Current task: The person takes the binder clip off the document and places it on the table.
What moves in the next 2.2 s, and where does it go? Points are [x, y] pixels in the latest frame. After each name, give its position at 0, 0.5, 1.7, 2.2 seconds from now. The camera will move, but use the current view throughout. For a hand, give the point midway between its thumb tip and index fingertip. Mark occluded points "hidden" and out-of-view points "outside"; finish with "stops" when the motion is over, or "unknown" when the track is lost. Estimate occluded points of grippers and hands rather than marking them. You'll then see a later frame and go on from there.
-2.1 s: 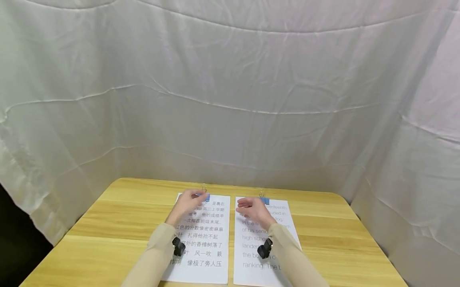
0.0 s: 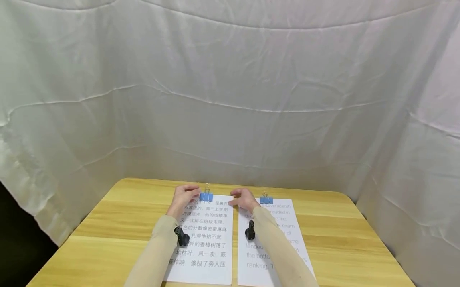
left hand: [201, 188] [202, 187] [209, 187] [210, 185]

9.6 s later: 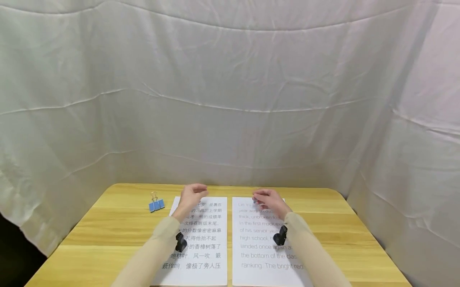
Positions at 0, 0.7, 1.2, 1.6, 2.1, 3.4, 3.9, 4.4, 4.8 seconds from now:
left hand: [209, 189] [231, 198] [234, 198] stops
right hand: [255, 194] [265, 192] [265, 191] [265, 192] [263, 193] [259, 194] stops

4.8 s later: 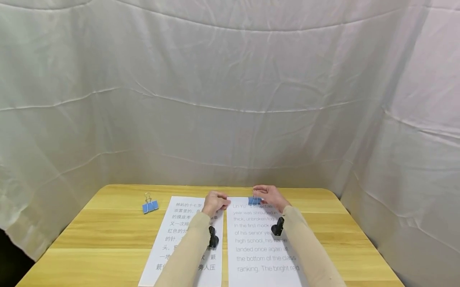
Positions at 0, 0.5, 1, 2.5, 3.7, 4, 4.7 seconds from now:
blue binder clip: [254, 200] [256, 194] [256, 191] [272, 199] [298, 207] [301, 208] [302, 209]
right hand: [254, 191] [257, 185] [258, 182] [275, 189] [302, 195] [304, 196] [303, 198]

